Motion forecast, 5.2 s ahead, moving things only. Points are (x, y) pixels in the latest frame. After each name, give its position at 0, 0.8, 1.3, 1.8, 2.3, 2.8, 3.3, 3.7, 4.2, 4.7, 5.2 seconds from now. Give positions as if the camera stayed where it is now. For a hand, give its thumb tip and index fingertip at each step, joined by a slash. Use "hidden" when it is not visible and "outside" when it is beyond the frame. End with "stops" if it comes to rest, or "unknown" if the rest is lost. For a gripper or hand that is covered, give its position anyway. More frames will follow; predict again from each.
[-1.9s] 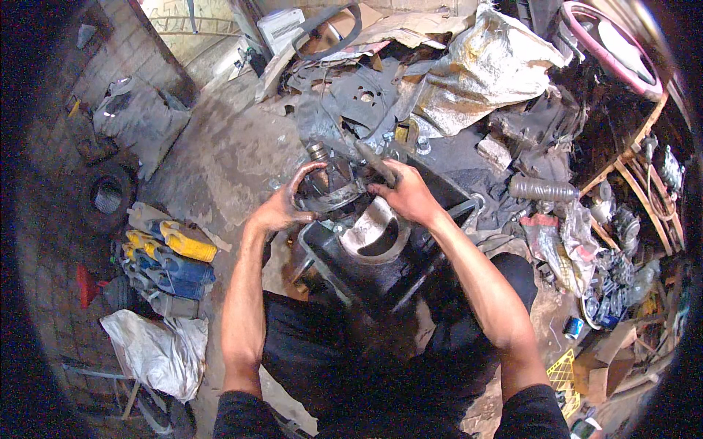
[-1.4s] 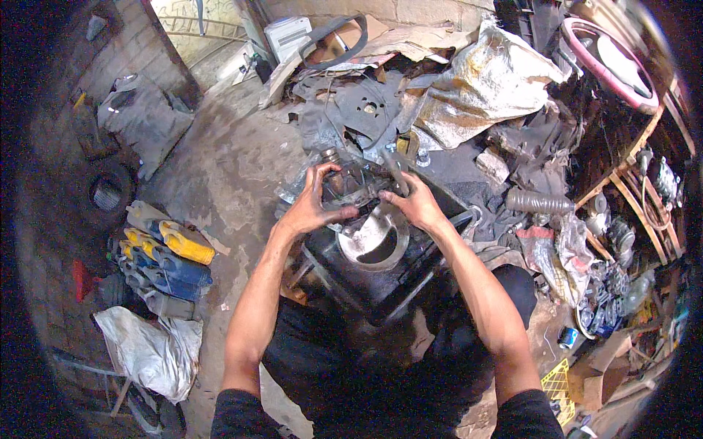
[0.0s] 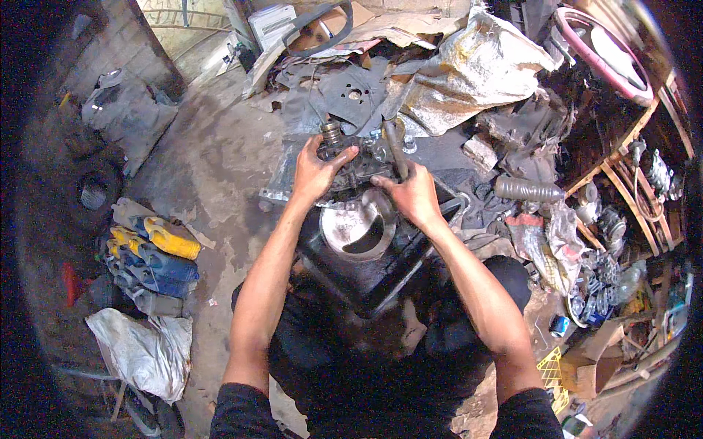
metal crankshaft assembly: (349, 168) (350, 162) (341, 172) (345, 157) (344, 167) (329, 190) (338, 185) (324, 191) (324, 191) (325, 193) (328, 196)
greasy paintbrush: (398, 157) (408, 146) (369, 182) (371, 162) (340, 206) (395, 162) (422, 138) (383, 166) (403, 143) (392, 199) (375, 233)
left hand: (356, 152)/(330, 143) (361, 148)/(340, 139) (345, 207)/(321, 146) (343, 161)/(343, 129) (329, 158)/(330, 147) (324, 168)/(325, 153) (325, 163)/(326, 151) (319, 171)/(323, 159) (318, 172)/(321, 161) (322, 176)/(319, 151) (345, 189)/(339, 159)
right hand: (378, 177)/(389, 166) (379, 164)/(386, 163) (381, 189)/(380, 164) (372, 180)/(385, 171) (337, 222)/(352, 197) (386, 147)/(382, 149) (383, 142)/(396, 134) (351, 185)/(360, 175) (366, 158)/(371, 150) (377, 219)/(382, 208) (379, 243)/(374, 235)

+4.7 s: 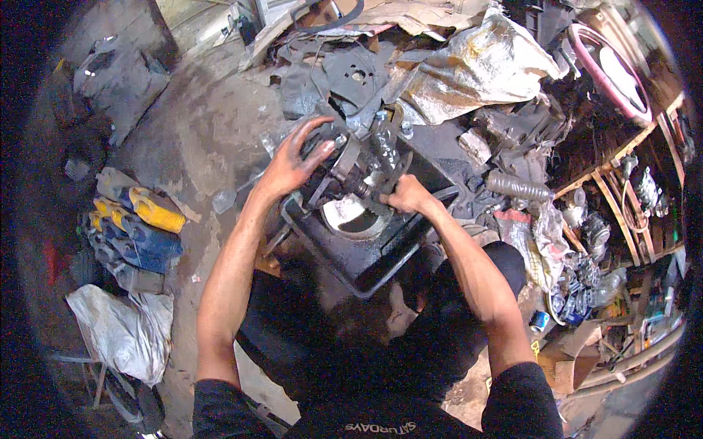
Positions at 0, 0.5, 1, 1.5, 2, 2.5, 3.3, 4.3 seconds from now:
greasy paintbrush: (393, 181) (371, 214) (367, 217) (366, 215) (388, 215) (400, 157) (365, 202) (394, 151)
left hand: (335, 149)/(333, 123) (357, 164)/(354, 133) (362, 165)/(357, 133) (358, 163)/(356, 133) (352, 148)/(355, 134) (338, 142)/(347, 129) (322, 218)/(334, 139) (325, 224)/(336, 139)
right hand: (378, 199)/(382, 189) (375, 224)/(370, 216) (368, 212)/(360, 209) (372, 217)/(357, 209) (393, 224)/(374, 208) (377, 173)/(386, 147) (340, 216)/(342, 196) (365, 169)/(369, 157)

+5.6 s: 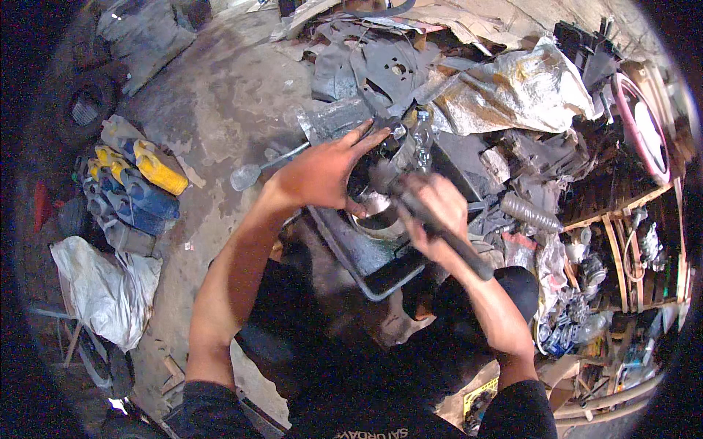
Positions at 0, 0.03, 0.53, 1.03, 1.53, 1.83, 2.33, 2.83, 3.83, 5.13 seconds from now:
metal crankshaft assembly: (372, 166) (372, 167) (370, 167) (375, 164) (377, 168) (381, 162) (383, 161) (379, 160) (380, 160) (385, 157)
greasy paintbrush: (426, 216) (431, 208) (419, 198) (407, 213) (420, 212) (406, 212) (415, 201) (423, 194) (413, 189) (434, 183)
left hand: (359, 215)/(387, 129) (358, 215)/(387, 129) (362, 216)/(386, 130) (362, 216)/(390, 128) (363, 218)/(389, 128) (363, 214)/(390, 128) (360, 218)/(388, 129) (362, 218)/(387, 128) (364, 219)/(387, 128) (374, 209)/(386, 128)
right hand: (397, 212)/(400, 189) (402, 203)/(408, 178) (402, 199)/(402, 175) (388, 214)/(386, 192) (390, 217)/(395, 196) (386, 219)/(391, 197) (389, 212)/(393, 190) (396, 192)/(402, 175) (395, 196)/(398, 175) (405, 179)/(411, 165)

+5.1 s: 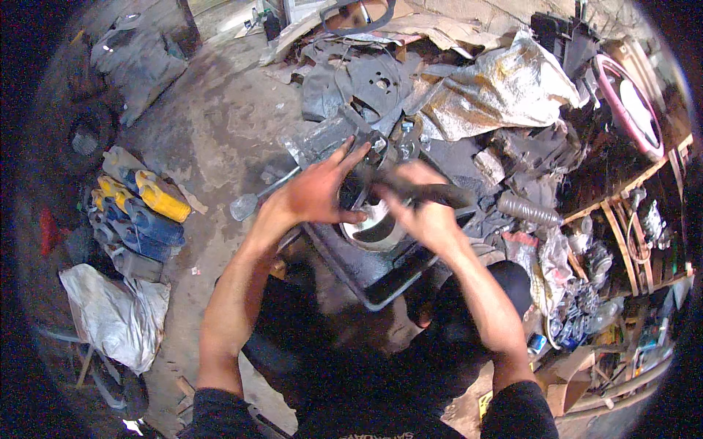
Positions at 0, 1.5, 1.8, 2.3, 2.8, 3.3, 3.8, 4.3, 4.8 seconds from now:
metal crankshaft assembly: (366, 172) (361, 173) (361, 174) (358, 175) (361, 174) (366, 172) (364, 173) (375, 168) (377, 163)
greasy paintbrush: (413, 192) (394, 189) (396, 199) (411, 188) (414, 188) (438, 188) (431, 178) (402, 217) (405, 201)
left hand: (360, 222)/(364, 145) (355, 222)/(364, 141) (359, 220)/(366, 142) (357, 223)/(363, 143) (362, 221)/(364, 143) (366, 220)/(369, 141) (373, 216)/(368, 141) (383, 214)/(370, 139) (387, 210)/(371, 136)
right hand: (385, 192)/(389, 177) (381, 202)/(385, 176) (387, 204)/(388, 177) (384, 191)/(390, 177) (383, 186)/(390, 169) (400, 186)/(408, 168) (401, 180)/(412, 165) (394, 205)/(396, 189) (392, 208)/(399, 182)

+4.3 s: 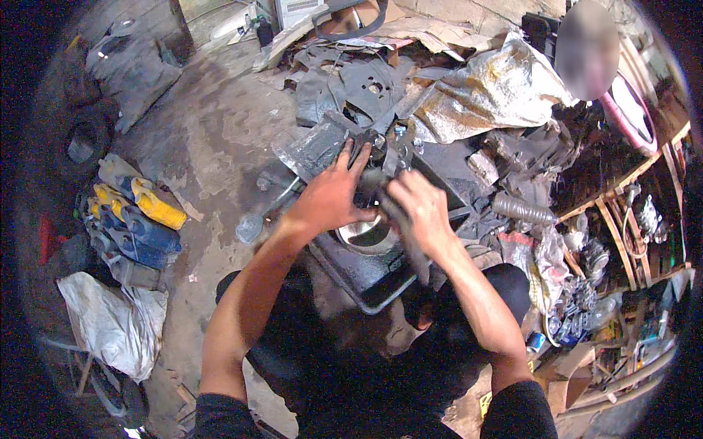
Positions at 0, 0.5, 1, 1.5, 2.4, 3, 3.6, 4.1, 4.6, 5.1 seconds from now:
greasy paintbrush: (398, 219) (400, 204) (435, 169) (445, 173) (388, 232) (424, 204) (428, 136) (446, 162) (426, 193) (421, 198)
left hand: (379, 218)/(364, 144) (383, 214)/(365, 140) (381, 212)/(363, 141) (384, 216)/(369, 141) (375, 207)/(371, 132) (412, 212)/(439, 181) (386, 162)/(374, 156) (367, 163)/(368, 150) (379, 222)/(382, 142) (368, 217)/(381, 145)
right hand: (389, 208)/(392, 192) (388, 211)/(394, 185) (411, 164)/(408, 160) (411, 169)/(417, 159) (384, 209)/(402, 169) (426, 177)/(406, 185) (414, 175)/(425, 142) (413, 164)/(421, 153) (403, 196)/(409, 173) (393, 188)/(396, 168)

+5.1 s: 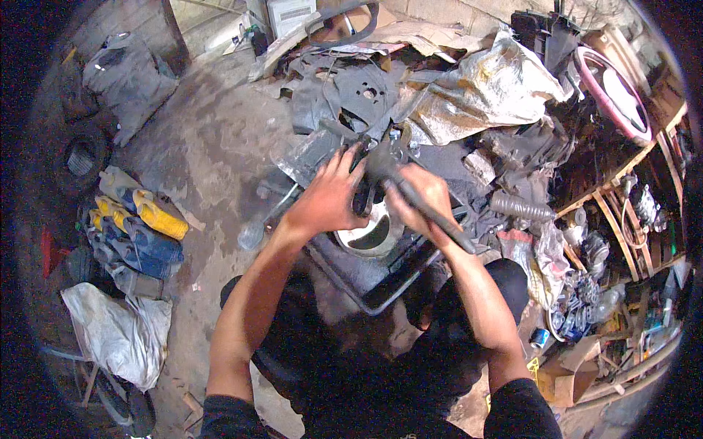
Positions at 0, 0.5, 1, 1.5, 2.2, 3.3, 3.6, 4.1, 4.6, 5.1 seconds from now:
greasy paintbrush: (415, 200) (427, 189) (441, 167) (424, 173) (406, 207) (418, 198) (403, 218) (413, 202) (403, 199) (404, 201)
left hand: (364, 220)/(375, 150) (370, 222)/(376, 152) (360, 222)/(383, 163) (357, 222)/(368, 150) (352, 220)/(360, 152) (364, 212)/(370, 145) (359, 215)/(367, 148) (363, 212)/(370, 146) (353, 219)/(364, 152) (351, 221)/(362, 152)
right hand: (388, 192)/(390, 172) (404, 174)/(408, 180) (413, 146)/(430, 114) (393, 162)/(394, 144) (371, 196)/(372, 172) (398, 190)/(409, 180) (384, 205)/(380, 181) (383, 192)/(383, 170) (374, 197)/(379, 181) (371, 198)/(371, 175)

